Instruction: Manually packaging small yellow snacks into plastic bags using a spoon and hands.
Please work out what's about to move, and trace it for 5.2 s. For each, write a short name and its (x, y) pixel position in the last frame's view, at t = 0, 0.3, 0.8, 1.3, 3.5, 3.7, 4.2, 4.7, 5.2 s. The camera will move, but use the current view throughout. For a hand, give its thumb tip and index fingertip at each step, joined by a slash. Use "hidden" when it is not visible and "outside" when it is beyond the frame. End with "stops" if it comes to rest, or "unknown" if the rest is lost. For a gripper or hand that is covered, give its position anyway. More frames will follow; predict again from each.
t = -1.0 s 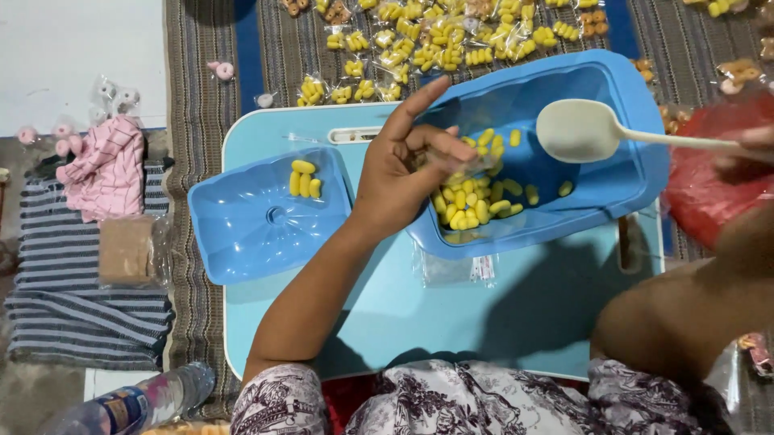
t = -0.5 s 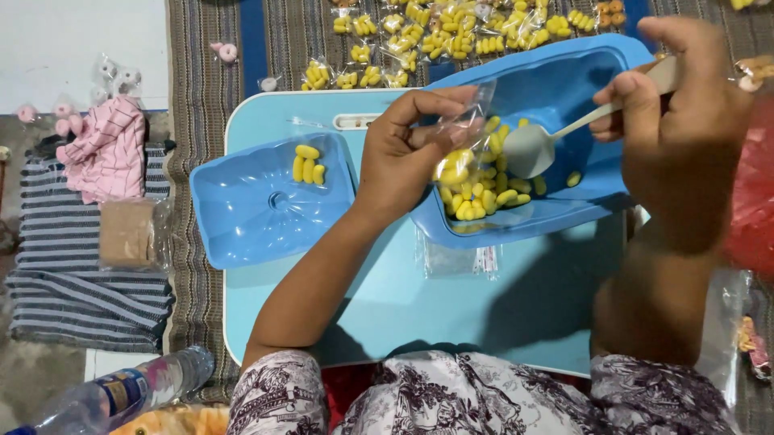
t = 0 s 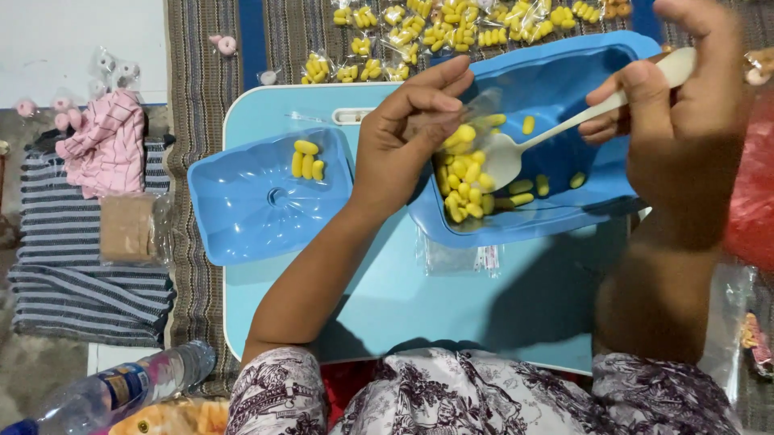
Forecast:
white plastic spoon: (550, 135) (563, 131) (578, 133) (533, 153) (603, 163) (580, 161) (584, 168) (587, 173) (533, 177)
small clear bag of yellow snacks: (460, 130) (439, 124) (423, 97) (451, 95) (462, 104) (388, 92) (259, 147) (258, 161) (258, 161)
large blue plastic tub: (538, 140) (538, 140) (538, 140) (538, 140) (538, 140) (538, 140) (538, 140) (548, 139) (498, 147)
left hand: (456, 125)/(458, 110) (403, 95)/(412, 81) (432, 127)/(414, 54) (455, 122)/(434, 44) (467, 142)/(470, 62) (378, 109)/(402, 61) (265, 142)/(248, 123) (340, 193)/(332, 173) (450, 256)/(452, 244)
right hand: (640, 54)/(661, 6) (702, 43)/outside (763, 62)/(684, 77) (618, 78)/(625, 48) (686, 193)/(704, 122) (627, 171)/(603, 139) unknown

